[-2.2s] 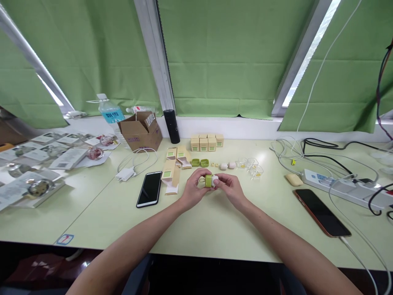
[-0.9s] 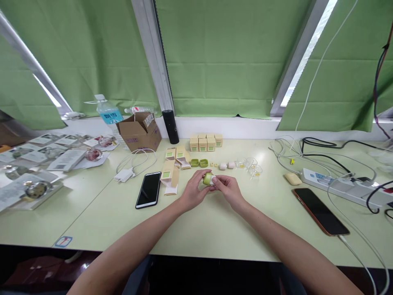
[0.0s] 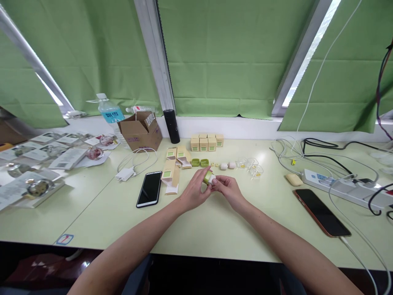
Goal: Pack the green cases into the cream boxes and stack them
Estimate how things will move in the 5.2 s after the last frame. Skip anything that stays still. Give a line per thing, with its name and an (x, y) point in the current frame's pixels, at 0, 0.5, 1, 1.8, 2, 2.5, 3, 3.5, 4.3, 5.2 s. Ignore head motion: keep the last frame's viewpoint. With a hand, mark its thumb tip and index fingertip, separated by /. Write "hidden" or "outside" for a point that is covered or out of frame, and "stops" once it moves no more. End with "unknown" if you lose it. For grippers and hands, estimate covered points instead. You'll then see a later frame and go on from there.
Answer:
white rounded insert: (212, 179) (213, 181) (212, 182) (211, 180) (211, 180) (211, 180) (212, 180) (208, 180) (208, 179) (206, 172)
left hand: (211, 185)/(212, 166) (209, 185)/(209, 167) (214, 181)/(211, 171) (216, 180)/(216, 172) (215, 180)/(215, 171) (213, 180)/(213, 171) (218, 185)/(215, 171) (215, 181)/(216, 174) (214, 180)/(217, 175) (203, 172)/(206, 167)
right hand: (212, 180)/(208, 183) (211, 180)/(209, 178) (216, 183)/(210, 178) (215, 183)/(209, 177) (215, 183)/(209, 176) (215, 183)/(210, 176) (215, 183)/(210, 172) (215, 183)/(208, 172) (215, 183)/(208, 172) (219, 176)/(217, 166)

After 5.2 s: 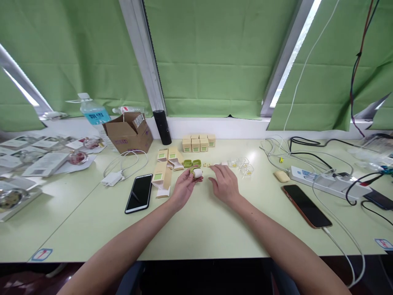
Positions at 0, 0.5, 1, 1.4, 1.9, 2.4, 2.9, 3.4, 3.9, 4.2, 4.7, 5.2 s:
green case: (195, 174) (194, 171) (194, 171) (194, 169) (196, 170) (200, 174) (201, 175) (201, 176) (206, 172) (201, 173) (204, 176) (206, 178)
clear plastic cover: (247, 170) (245, 169) (225, 176) (208, 181) (207, 181) (206, 181) (205, 181) (205, 181) (207, 175) (203, 176) (203, 180) (206, 183)
left hand: (195, 173)/(198, 168) (193, 172)/(194, 166) (194, 173)/(195, 165) (197, 175)/(192, 163) (199, 177)/(195, 165) (201, 180)/(198, 168) (201, 180)/(199, 169) (202, 181)/(200, 170) (205, 182)/(197, 170) (202, 178)/(195, 172) (203, 179)/(202, 174) (203, 183)/(204, 176)
right hand: (212, 176)/(209, 166) (241, 170)/(248, 167) (226, 183)/(225, 181) (208, 188)/(208, 173) (207, 187)/(208, 178) (205, 186)/(206, 177) (204, 186)/(206, 177) (203, 187)/(206, 178) (205, 182)/(211, 176) (202, 185)/(207, 175) (204, 180)/(206, 174) (206, 184)/(208, 177)

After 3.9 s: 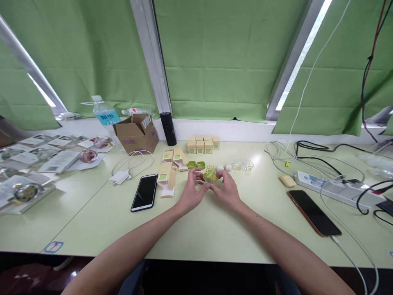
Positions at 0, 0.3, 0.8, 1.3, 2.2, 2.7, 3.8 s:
cream box with green label: (167, 178) (167, 178) (167, 178) (167, 178) (168, 180) (168, 181) (209, 168)
left hand: (209, 184)/(201, 171) (206, 180)/(199, 173) (207, 181)/(206, 176) (206, 185)/(208, 177) (178, 175)/(169, 162) (172, 176)/(170, 163) (206, 168)/(201, 152)
right hand: (209, 184)/(215, 178) (206, 186)/(211, 177) (208, 182)/(210, 176) (210, 185)/(212, 179) (217, 188)/(216, 174) (223, 188)/(219, 174) (207, 191)/(206, 173)

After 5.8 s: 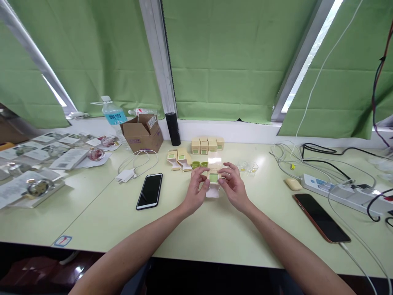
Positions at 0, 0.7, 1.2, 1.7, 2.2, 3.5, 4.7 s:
left hand: (209, 180)/(209, 171) (211, 185)/(209, 170) (212, 184)/(209, 169) (212, 183)/(209, 169) (213, 194)/(211, 167) unknown
right hand: (220, 179)/(218, 173) (222, 183)/(219, 172) (218, 184)/(218, 172) (217, 185)/(217, 171) (220, 181)/(222, 170) (217, 187)/(217, 170) (216, 187)/(217, 171)

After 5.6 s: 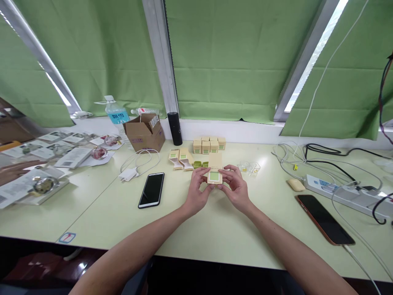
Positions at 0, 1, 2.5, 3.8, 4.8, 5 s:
green case: hidden hidden (229, 168) (219, 176) (218, 184) (218, 185)
clear plastic cover: hidden hidden (228, 172) (218, 181) hidden hidden
cream box with green label: (215, 175) (208, 171) (210, 176) (218, 187) stops
left hand: (214, 183)/(211, 169) (214, 183)/(203, 171) (210, 184)/(204, 170) (209, 182)/(214, 170) stops
right hand: (218, 185)/(219, 172) (214, 194)/(208, 181) (226, 173)/(230, 165) (223, 185)/(217, 175) (220, 181)/(218, 184) (220, 181)/(218, 184)

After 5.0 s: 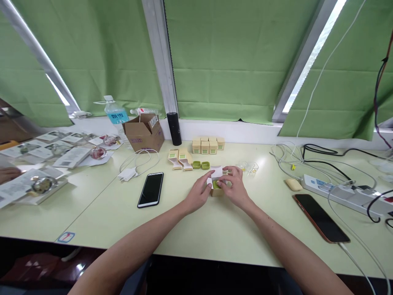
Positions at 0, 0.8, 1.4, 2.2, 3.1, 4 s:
left hand: (210, 183)/(214, 171) (207, 179)/(212, 172) (215, 183)/(212, 172) (212, 184)/(214, 182) (211, 187)/(214, 187) (208, 185)/(214, 187)
right hand: (218, 181)/(217, 184) (225, 177)/(225, 178) (223, 180)/(224, 173) (225, 183)/(222, 180) (221, 186)/(220, 188) (224, 183)/(225, 193)

